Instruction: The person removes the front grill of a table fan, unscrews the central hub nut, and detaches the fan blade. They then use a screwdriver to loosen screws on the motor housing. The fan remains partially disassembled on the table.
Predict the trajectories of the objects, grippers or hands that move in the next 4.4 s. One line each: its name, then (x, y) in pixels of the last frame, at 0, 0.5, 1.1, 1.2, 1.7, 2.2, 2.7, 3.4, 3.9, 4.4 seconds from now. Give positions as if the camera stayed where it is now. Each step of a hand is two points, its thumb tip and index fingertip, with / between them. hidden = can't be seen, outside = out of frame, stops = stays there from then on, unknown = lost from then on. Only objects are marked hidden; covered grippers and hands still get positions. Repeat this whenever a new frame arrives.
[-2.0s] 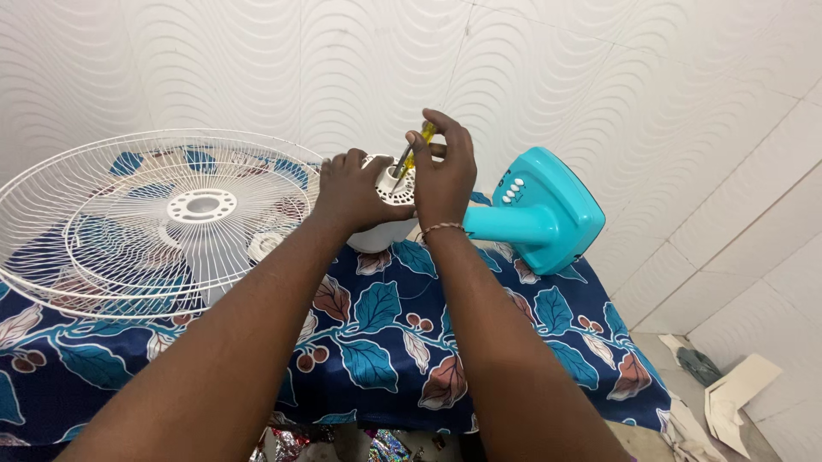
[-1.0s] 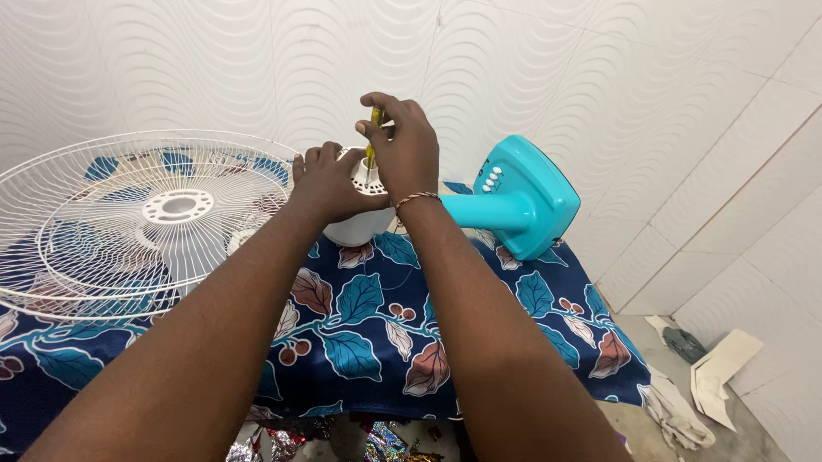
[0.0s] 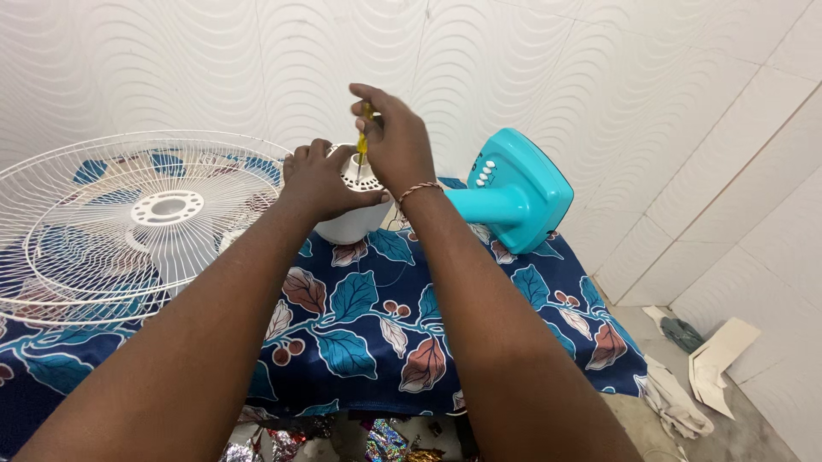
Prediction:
right hand: (363, 118)/(354, 87) (350, 119)/(348, 89) (349, 118)/(354, 91) (358, 118)/(360, 85) (356, 124)/(351, 92) (340, 118)/(344, 103) (361, 114)/(358, 97) (366, 119)/(368, 89) (363, 128)/(370, 91) (365, 130)/(372, 103)

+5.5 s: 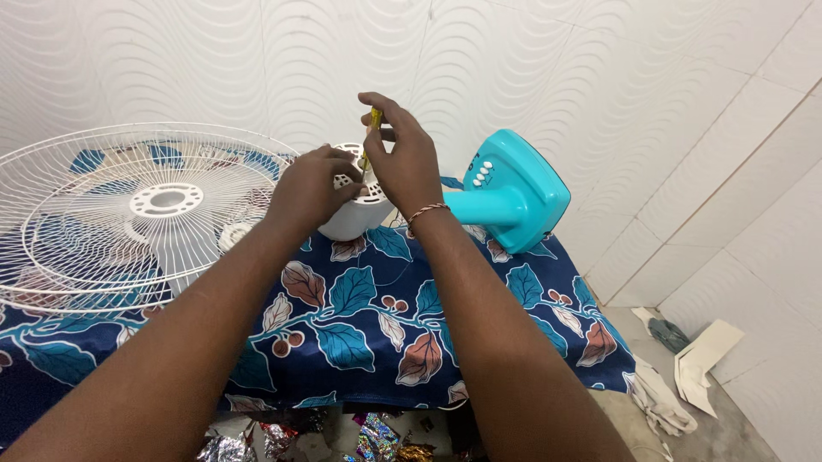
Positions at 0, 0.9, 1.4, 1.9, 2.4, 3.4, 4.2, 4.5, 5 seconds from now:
yellow-handled screwdriver: (370, 139) (375, 137) (380, 136) (371, 137) (374, 136) (373, 139) (373, 139) (391, 157) (417, 212)
white fan motor housing: (355, 193) (350, 193) (352, 190) (355, 192) (354, 191) (352, 190) (353, 190) (362, 185) (373, 187)
left hand: (364, 192)/(357, 184) (362, 188)/(355, 177) (362, 188)/(357, 176) (362, 188)/(357, 176) (365, 188)/(358, 175) (362, 188)/(355, 178) (363, 191)/(355, 175) (376, 220)/(360, 191) (380, 229)/(369, 205)
right hand: (369, 127)/(362, 93) (363, 130)/(374, 98) (371, 130)/(375, 96) (355, 130)/(361, 94) (361, 125)/(365, 92) (369, 120)/(368, 88) (372, 129)/(368, 91) (392, 153)/(398, 116) (421, 216)/(438, 203)

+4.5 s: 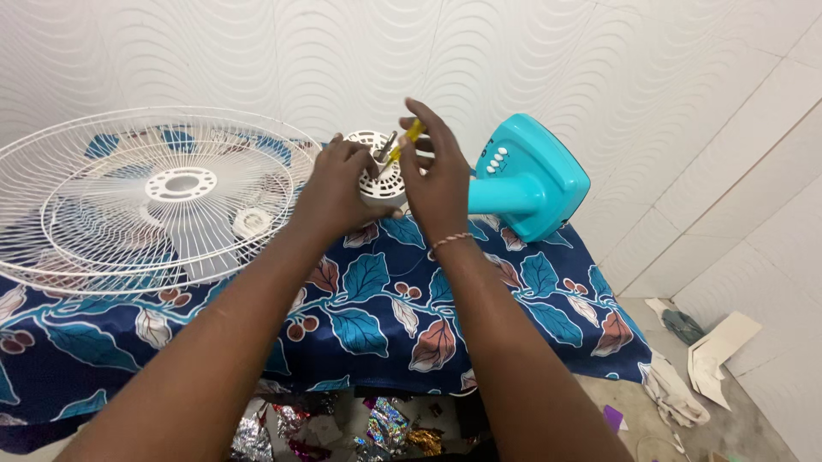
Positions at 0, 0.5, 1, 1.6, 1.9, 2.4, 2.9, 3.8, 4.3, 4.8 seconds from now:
yellow-handled screwdriver: (403, 142) (429, 201) (407, 220) (400, 229) (394, 232) (388, 226) (389, 232) (391, 234) stops
left hand: (385, 208)/(370, 178) (390, 218)/(379, 192) (379, 215)/(374, 187) (364, 210)/(366, 209) (363, 210)/(363, 209) (364, 219)/(368, 206) (369, 220)/(367, 210) (364, 216)/(362, 210) (368, 221)/(366, 213) (370, 222)/(366, 214)
right hand: (404, 139)/(411, 100) (433, 204)/(450, 192) (399, 214)/(424, 219) (399, 223)/(400, 214) (394, 234)/(391, 221) (390, 235)/(389, 223) (390, 234)/(395, 235) (391, 240)/(400, 232) stops

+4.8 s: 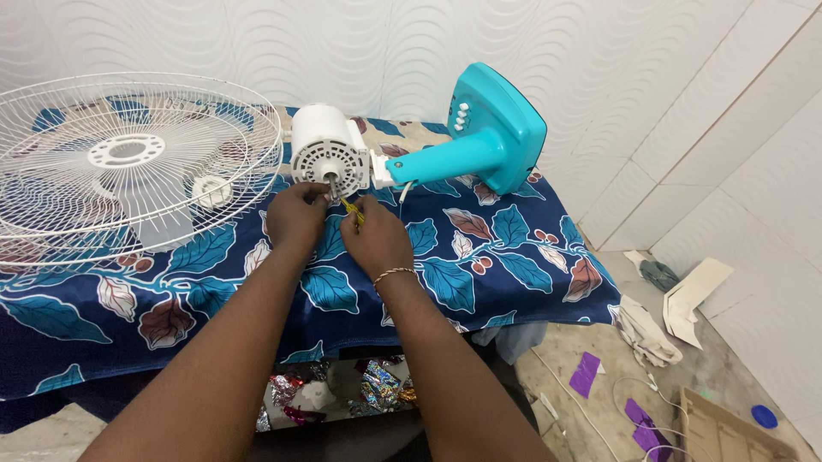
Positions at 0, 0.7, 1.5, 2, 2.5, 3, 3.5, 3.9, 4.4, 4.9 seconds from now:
yellow-handled screwdriver: (351, 209) (346, 209) (347, 218) (376, 204) (374, 205) (374, 208) (381, 197) (388, 184) (377, 191) (440, 189)
left hand: (328, 197)/(324, 190) (325, 195)/(324, 190) (324, 193)/(321, 189) (326, 188)/(321, 191) (335, 186)/(322, 196) (330, 185)/(322, 193) (344, 194)/(334, 204) (356, 209)/(352, 224) (356, 208)/(353, 218) (354, 208)/(353, 215)
right hand: (349, 213)/(359, 208) (345, 218)/(344, 198) (344, 219)/(333, 205) (371, 207)/(366, 196) (369, 208)/(363, 197) (367, 211)/(362, 199) (370, 186)/(368, 184) (365, 196)/(368, 185) (353, 206)/(358, 198) (405, 192)/(412, 192)

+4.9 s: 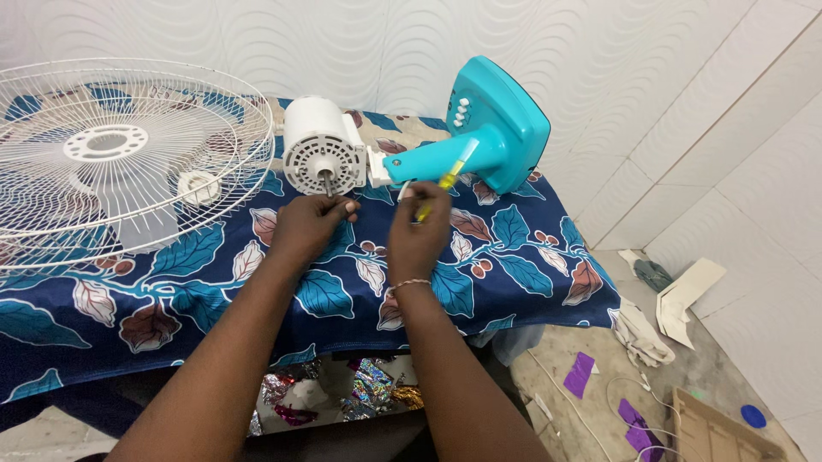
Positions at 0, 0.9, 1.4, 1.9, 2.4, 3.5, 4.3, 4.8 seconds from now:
yellow-handled screwdriver: (443, 187) (455, 212) (430, 204) (366, 180) (353, 183) hidden hidden hidden
left hand: (352, 206)/(351, 212) (315, 203)/(307, 196) (342, 195)/(306, 132) (343, 202)/(303, 136) (342, 197)/(297, 131) (341, 213)/(310, 134) (346, 198)/(311, 132) (343, 197)/(310, 129)
right hand: (406, 190)/(414, 190) (447, 194)/(441, 187) (430, 206)/(439, 182) (357, 181)/(364, 161) (346, 180)/(348, 168) (328, 171)/(325, 183) (321, 175)/(331, 183) (321, 175)/(334, 181)

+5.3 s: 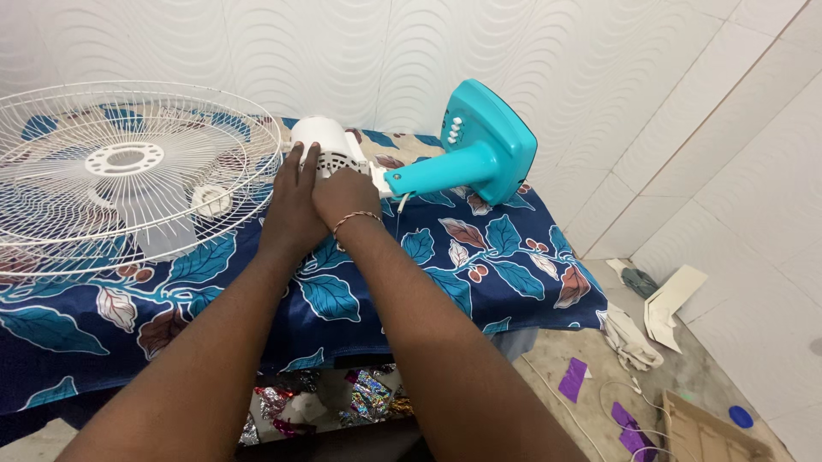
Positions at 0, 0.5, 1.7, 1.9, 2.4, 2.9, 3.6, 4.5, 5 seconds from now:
left hand: (346, 204)/(313, 143) (348, 206)/(313, 142) (346, 202)/(318, 154) (350, 207)/(323, 158) (349, 207)/(328, 162) stops
right hand: (321, 181)/(335, 190) (324, 181)/(336, 190) (336, 184)/(348, 180) (335, 178)/(342, 179) (325, 175)/(333, 179) (327, 175)/(338, 181) (327, 187)/(335, 187) (332, 189)/(336, 172) (348, 186)/(344, 175)

